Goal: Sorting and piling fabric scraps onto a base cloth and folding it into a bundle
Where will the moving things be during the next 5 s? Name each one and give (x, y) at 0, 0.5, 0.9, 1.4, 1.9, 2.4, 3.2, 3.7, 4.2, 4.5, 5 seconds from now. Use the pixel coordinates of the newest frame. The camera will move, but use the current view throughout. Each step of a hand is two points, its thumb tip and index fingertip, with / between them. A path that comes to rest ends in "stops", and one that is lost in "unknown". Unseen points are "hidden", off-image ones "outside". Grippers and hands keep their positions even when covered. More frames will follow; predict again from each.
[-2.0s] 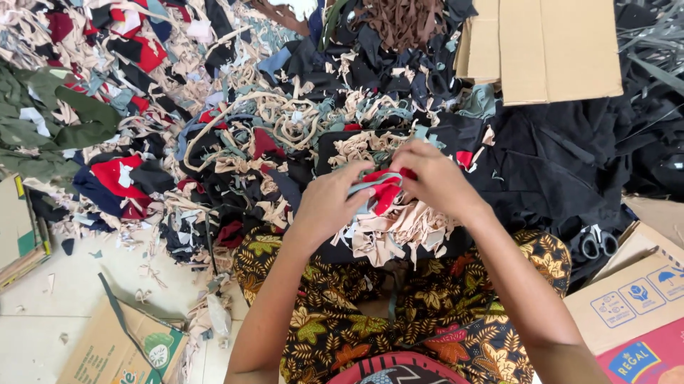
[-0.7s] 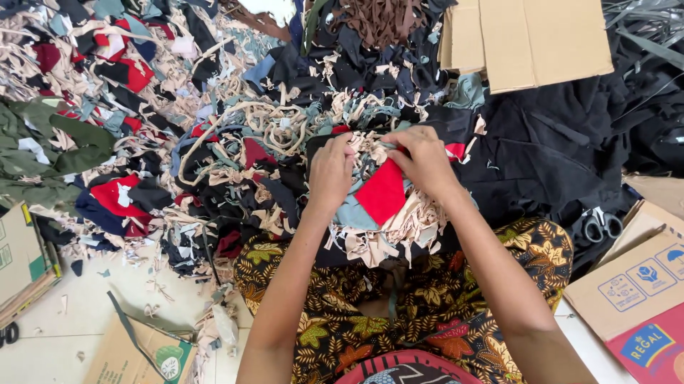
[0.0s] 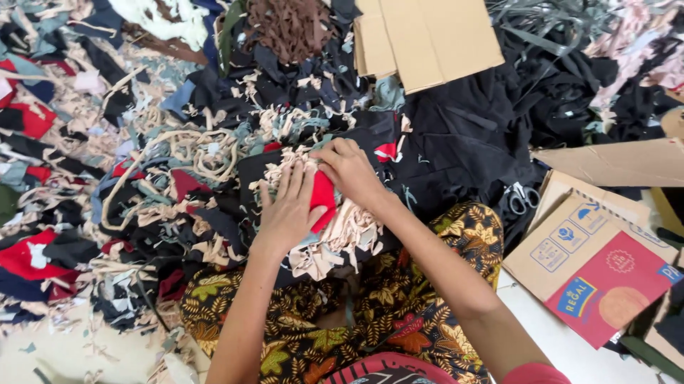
black fabric strip: (374, 128) (385, 127) (372, 104) (348, 93) (323, 217) (327, 212) (335, 225) (330, 237) (332, 233) (323, 233) (318, 224)
black fabric strip: hidden hidden hidden hidden hidden (334, 224) (306, 250) (288, 266) (323, 267) stops
left hand: (327, 203)/(312, 170) (378, 149)/(379, 132) (367, 117)/(368, 87) (311, 94)/(294, 94) (282, 272)/(284, 220) (250, 234)/(251, 231) (247, 244)/(248, 243) (233, 258)/(242, 251) (246, 259)/(245, 258) (241, 250)/(241, 254) (267, 260)/(232, 246)
right hand: (322, 164)/(314, 154) (390, 134)/(399, 113) (369, 114)/(369, 97) (382, 84)/(384, 59) (385, 188)/(382, 176) (414, 187)/(408, 182) (428, 185)/(441, 208) (421, 200)/(414, 198) (419, 193)/(413, 191) (407, 189)/(405, 186) (390, 217)/(393, 208)

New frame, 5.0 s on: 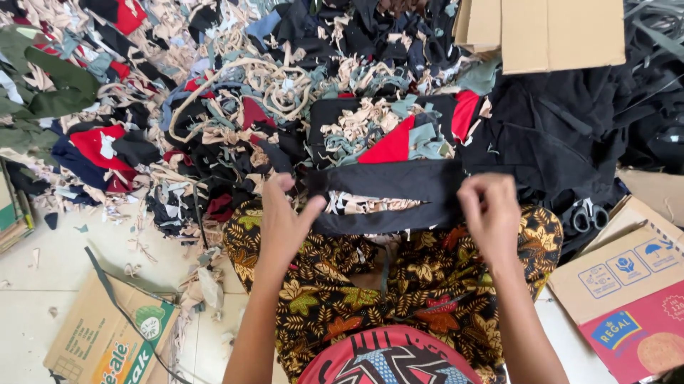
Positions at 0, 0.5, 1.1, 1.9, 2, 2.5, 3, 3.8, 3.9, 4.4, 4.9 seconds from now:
black fabric strip: (383, 221) (387, 214) (389, 211) (384, 211) (386, 210) (388, 214) (392, 200) (385, 211) stops
left hand: (327, 200)/(295, 178) (332, 228)/(330, 218) (332, 209)/(327, 206) (324, 202)/(322, 203) (322, 202)/(322, 203) (316, 203)/(317, 204) (298, 193)/(304, 194) (302, 208)/(308, 211) (304, 211)/(311, 209) (308, 176)/(298, 170) (309, 180)/(300, 181)
right hand: (457, 190)/(464, 182) (455, 203)/(448, 201) (456, 214)/(456, 201) (454, 208)/(448, 203) (454, 213)/(452, 204) (463, 205)/(460, 198) (481, 189)/(479, 181) (461, 227)/(451, 222) (463, 228)/(451, 217) (453, 177)/(458, 168) (462, 162)/(463, 156)

